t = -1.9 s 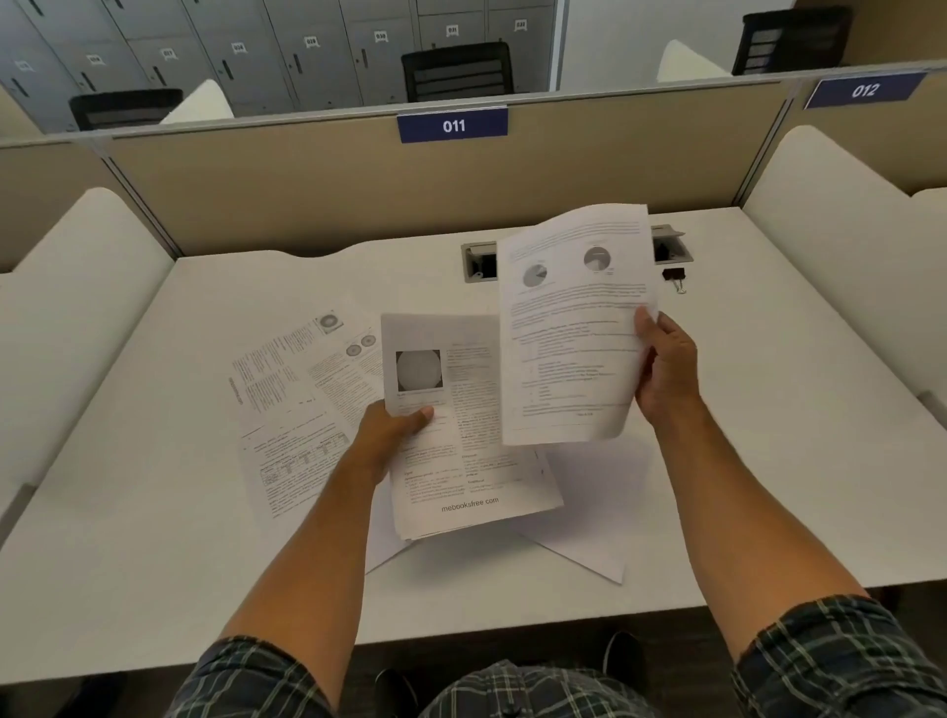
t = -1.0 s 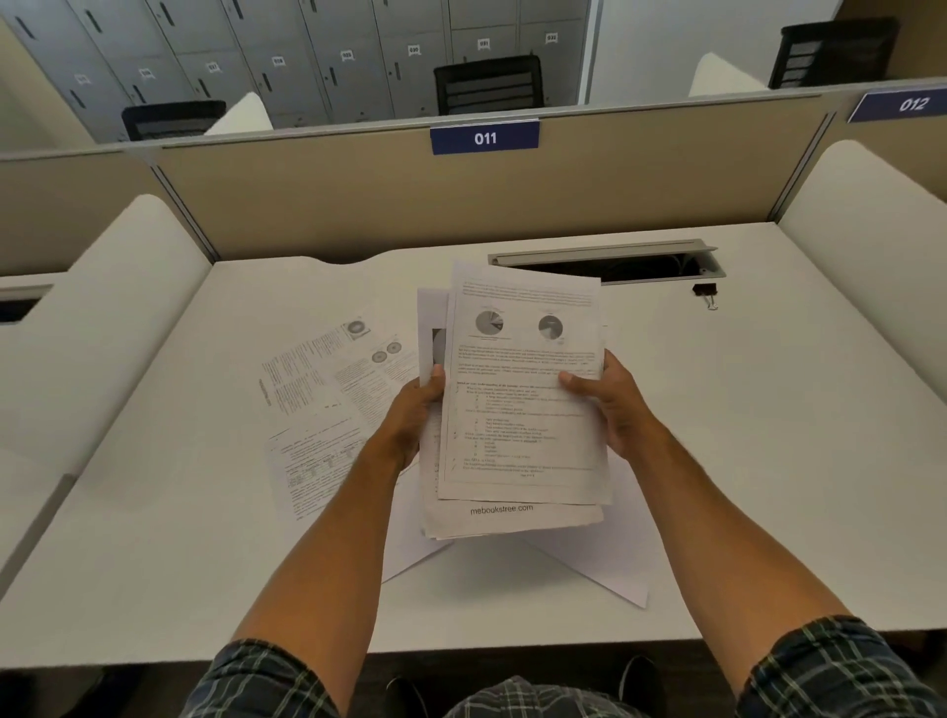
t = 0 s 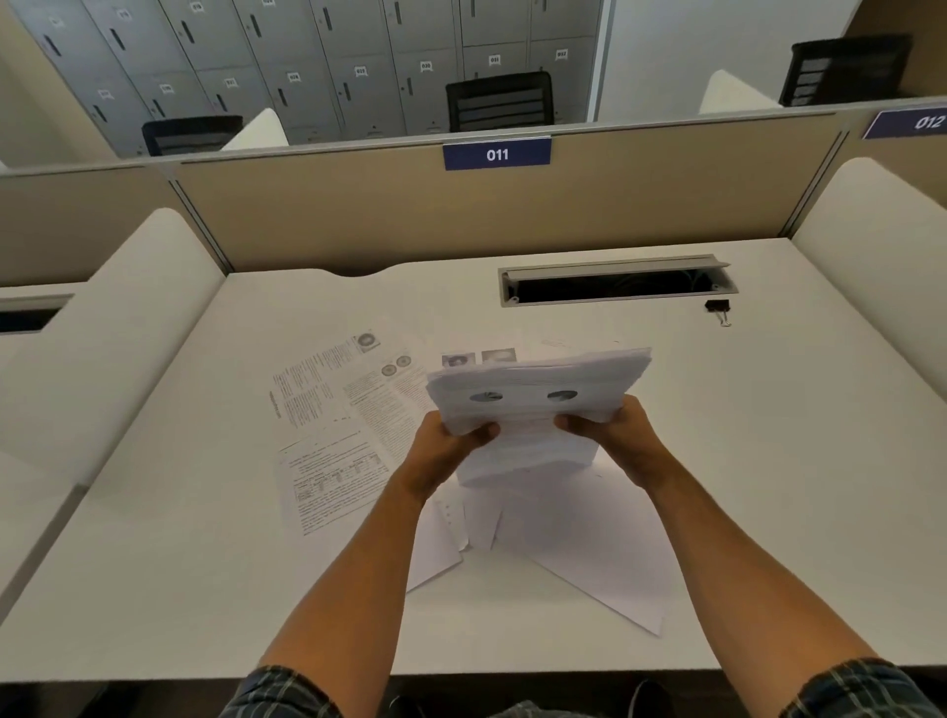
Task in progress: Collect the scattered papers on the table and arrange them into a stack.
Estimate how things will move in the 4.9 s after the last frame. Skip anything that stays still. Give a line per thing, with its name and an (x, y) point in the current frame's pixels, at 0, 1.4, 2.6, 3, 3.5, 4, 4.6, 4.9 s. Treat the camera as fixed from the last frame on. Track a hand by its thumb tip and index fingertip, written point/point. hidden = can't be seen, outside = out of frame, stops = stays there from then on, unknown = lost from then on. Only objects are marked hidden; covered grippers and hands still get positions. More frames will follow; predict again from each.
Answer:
stack of printed papers: (533, 419) (583, 422) (585, 413) (589, 425) (562, 448) (566, 430) (549, 396) (541, 415)
sheet with two pie charts: (533, 419) (583, 422) (585, 413) (589, 425) (561, 492) hidden hidden hidden
sheet with two round diagrams: (402, 400) (402, 400) (417, 401) (411, 394) (569, 396) (564, 403) (543, 433) (541, 418)
left hand: (499, 428)/(493, 398) (432, 452)/(374, 449) (418, 487)/(411, 462) (403, 442)/(407, 446) (520, 447)/(525, 429) (527, 393)/(473, 362) (524, 402)/(516, 371) (516, 431)/(511, 390)
right hand: (555, 419)/(559, 389) (603, 416)/(613, 403) (605, 410)/(615, 397) (611, 415)/(622, 402) (590, 410)/(593, 401) (597, 405)/(597, 393) (581, 376)/(581, 358) (576, 425)/(575, 386)

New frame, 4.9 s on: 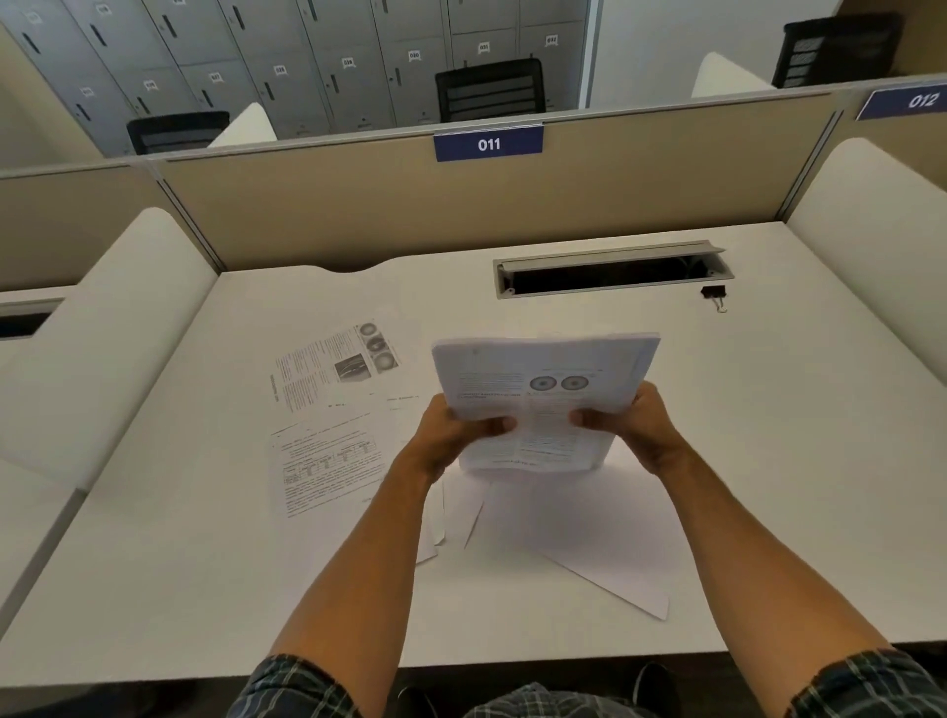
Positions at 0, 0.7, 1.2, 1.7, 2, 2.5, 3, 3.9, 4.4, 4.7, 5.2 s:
stack of printed papers: (540, 407) (591, 380) (605, 386) (616, 382) (620, 383) (619, 387) (614, 390) (596, 343) (552, 395) (553, 401) (567, 434)
sheet with two round diagrams: (540, 410) (591, 380) (606, 387) (616, 382) (620, 383) (619, 387) (614, 390) (596, 343) (551, 377) (556, 382) (564, 468)
sheet with three eye photos: (472, 382) (472, 382) (472, 382) (474, 383) (473, 389) (462, 405) (442, 416) (478, 497) (503, 477) (506, 481) (518, 387)
left hand: (515, 423)/(509, 383) (476, 400)/(450, 421) (472, 441)/(417, 442) (441, 430)/(412, 433) (416, 421)/(401, 419) (420, 428)/(408, 436) (387, 385)/(395, 380) (461, 375)/(460, 374) (482, 329)/(465, 341) (486, 325)/(475, 338) (398, 326)/(399, 350)
right hand: (575, 416)/(573, 377) (603, 386)/(614, 374) (620, 393)/(633, 379) (627, 390)/(639, 377) (629, 390)/(641, 376) (631, 396)/(642, 381) (628, 394)/(641, 378) (623, 337)/(630, 325) (557, 407)/(556, 390) (556, 411)/(550, 392) (596, 414)/(596, 393)

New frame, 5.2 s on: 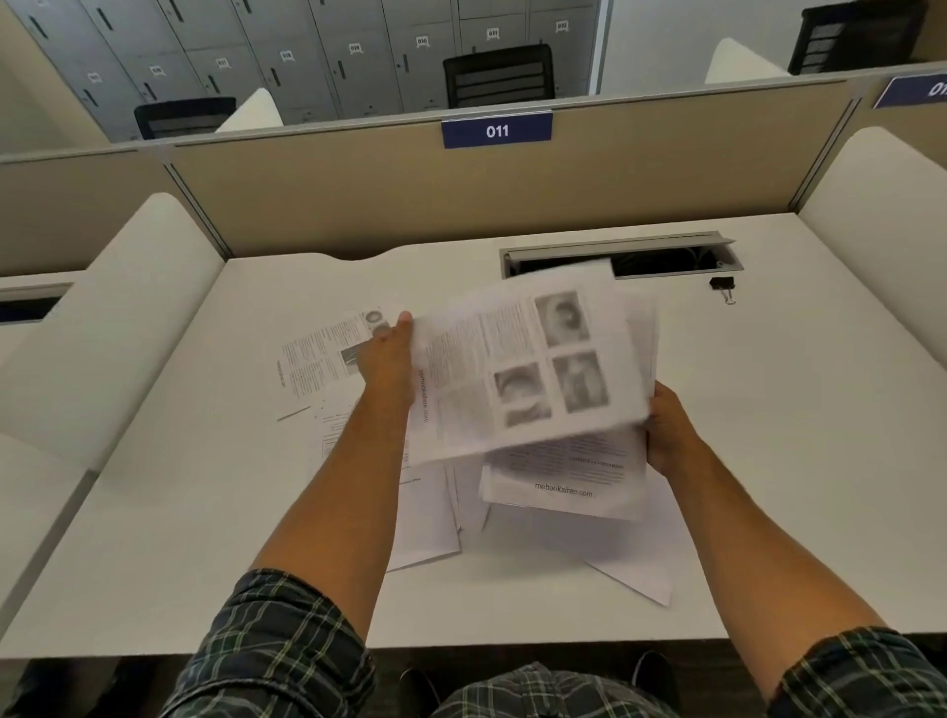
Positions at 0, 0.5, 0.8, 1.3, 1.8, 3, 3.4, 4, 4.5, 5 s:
stack of printed papers: (571, 422) (568, 414) (569, 413) (582, 408) (553, 411) (535, 404) (539, 410) (545, 416) (594, 434) (598, 434)
sheet with two round diagrams: (568, 456) (568, 436) (572, 435) (597, 445) hidden hidden hidden hidden hidden hidden
sheet with three eye photos: (525, 366) (538, 348) (541, 359) (545, 379) (528, 433) (535, 411) (539, 414) (545, 416) (594, 435) (598, 435)
sheet with two wide gray photos: (522, 357) (522, 357) (522, 357) (522, 357) (522, 357) (522, 357) (522, 357) (522, 357) (522, 357) (490, 352)
left hand: (405, 312)/(405, 336) (421, 328)/(404, 330) (426, 348)/(425, 346) (461, 382)/(442, 398) (501, 406)/(502, 400) (510, 383)/(497, 368) (506, 412)/(501, 375) (480, 408)/(479, 417) (475, 436)/(431, 410) (440, 410)/(437, 414)
right hand: (601, 403)/(601, 381) (601, 388)/(600, 376) (603, 393)/(601, 372) (608, 387)/(611, 368) (584, 398)/(584, 381) (562, 391)/(563, 378) (565, 406)/(562, 374) (569, 415)/(572, 406) (619, 436)/(625, 434) (623, 432)/(629, 431)

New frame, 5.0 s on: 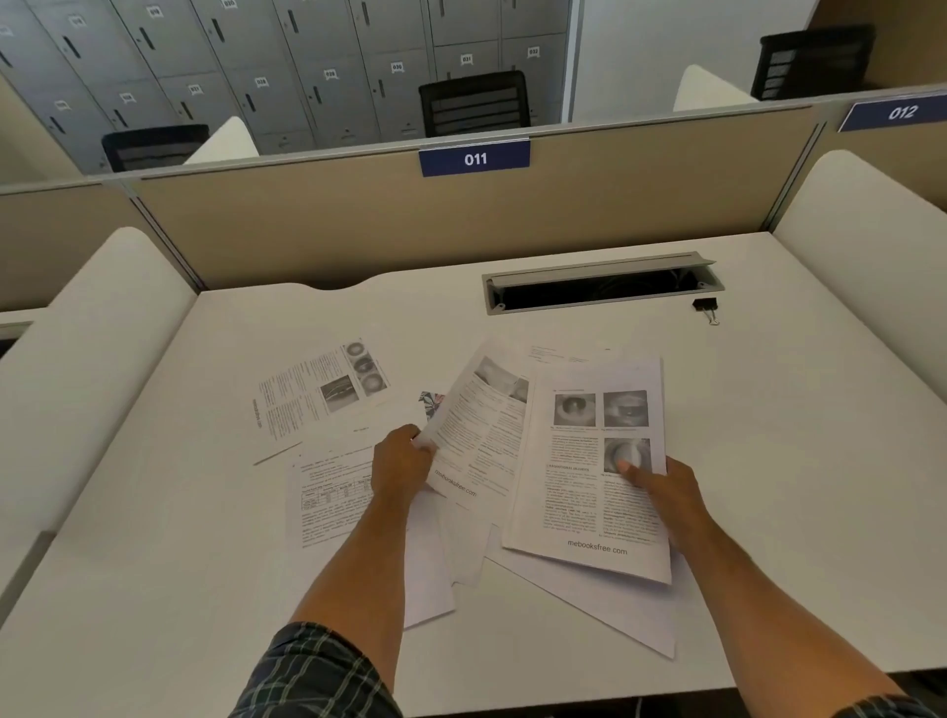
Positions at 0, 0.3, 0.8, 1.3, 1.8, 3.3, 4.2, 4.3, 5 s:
stack of printed papers: (592, 468) (593, 466) (574, 439) (558, 432) (544, 407) (534, 449) (550, 465) (551, 464) (560, 462)
sheet with three eye photos: (592, 468) (593, 466) (606, 456) (614, 443) (614, 402) hidden hidden hidden hidden
sheet with two wide gray photos: (481, 425) (438, 362) (534, 422) (522, 444) (515, 445) (533, 502) (544, 492) (546, 490) (557, 487)
sheet with text and a table: (348, 511) (348, 511) (348, 511) (348, 511) (348, 511) (348, 511) (374, 517) (375, 515) (364, 466)
left hand: (427, 449)/(424, 454) (389, 423)/(395, 434) (461, 437)/(458, 433) (473, 415)/(483, 410) (487, 431)/(492, 402) (488, 430)/(481, 429) (345, 505)/(303, 517) (331, 498)/(311, 509) (298, 452)/(309, 453)
right hand: (618, 465)/(624, 464) (621, 464)/(625, 466) (594, 432)/(597, 431) (589, 425)/(583, 419) (580, 417)/(579, 402) (559, 441)/(560, 417) (569, 453)/(577, 427) (571, 453)/(578, 426) (578, 452)/(586, 427)

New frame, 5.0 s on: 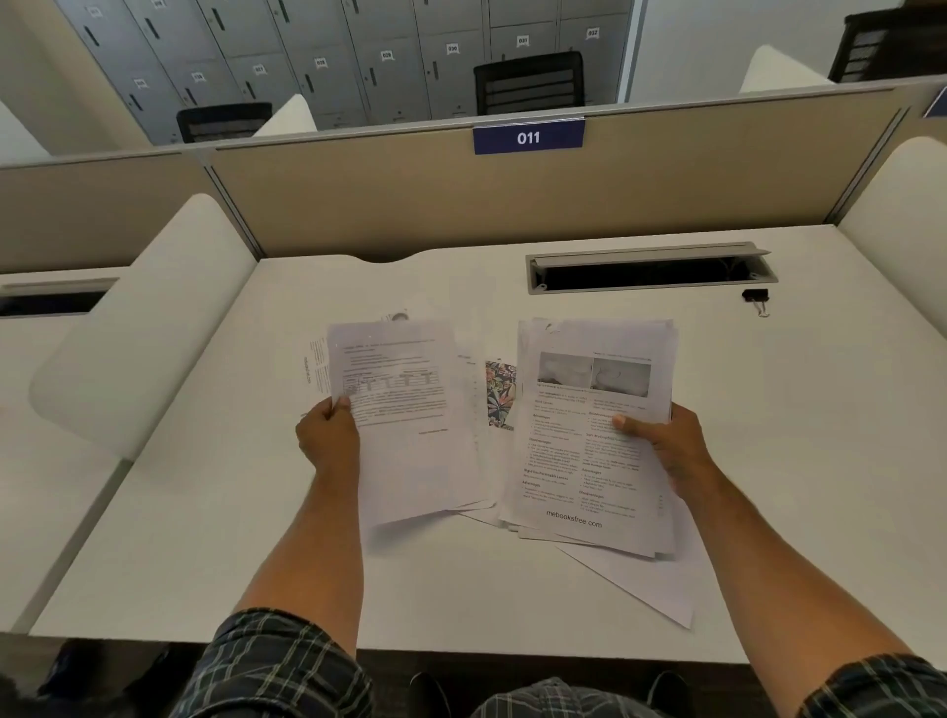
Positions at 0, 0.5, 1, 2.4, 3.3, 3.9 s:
stack of printed papers: (592, 435) (591, 437) (605, 442) (593, 448) (579, 448) (565, 448)
sheet with two wide gray photos: (592, 435) (591, 437) (605, 442) (605, 463) hidden hidden
sheet with text and a table: (407, 419) (421, 386) (471, 474) (520, 416) (543, 479) (548, 436)
sheet with plain text: (473, 429) (482, 479) (509, 391) (590, 306) (590, 355) (639, 470)
left hand: (346, 405)/(355, 408) (383, 380)/(386, 377) (443, 446)/(423, 430) (474, 409)/(472, 399) (508, 429)/(509, 419) (500, 394)/(497, 388)
right hand: (611, 425)/(621, 404) (610, 426)/(622, 406) (620, 428)/(633, 411) (613, 411)/(620, 397) (627, 400)/(609, 402) (605, 422)/(597, 395)

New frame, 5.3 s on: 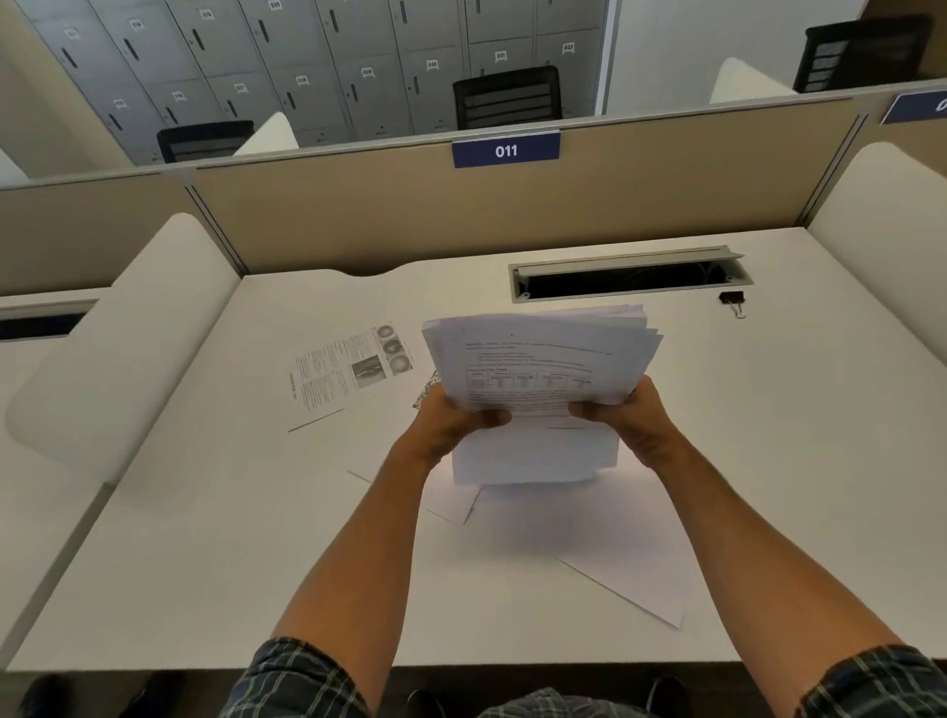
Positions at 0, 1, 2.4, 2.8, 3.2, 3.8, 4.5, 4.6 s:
stack of printed papers: (539, 403) (583, 413) (556, 432) (545, 426) (535, 415) (523, 397) (464, 434) (461, 439)
sheet with text and a table: (539, 403) (583, 413) (581, 438) (557, 502) hidden hidden hidden hidden
sheet with colorful floral print: (440, 489) (440, 489) (497, 381) (537, 371) (530, 394) (523, 396) (464, 429) (460, 434)
left hand: (512, 416)/(502, 370) (442, 455)/(389, 441) (457, 410)/(450, 405) (476, 379)/(453, 381) (489, 378)/(460, 343) (488, 407)/(481, 372) (434, 444)/(425, 437) (430, 449)/(422, 442)
right hand: (570, 409)/(573, 365) (605, 398)/(615, 384) (574, 408)/(583, 394) (603, 399)/(594, 402) (572, 411)/(571, 389) (551, 399)/(553, 362) (575, 425)/(637, 420) (569, 433)/(634, 414)

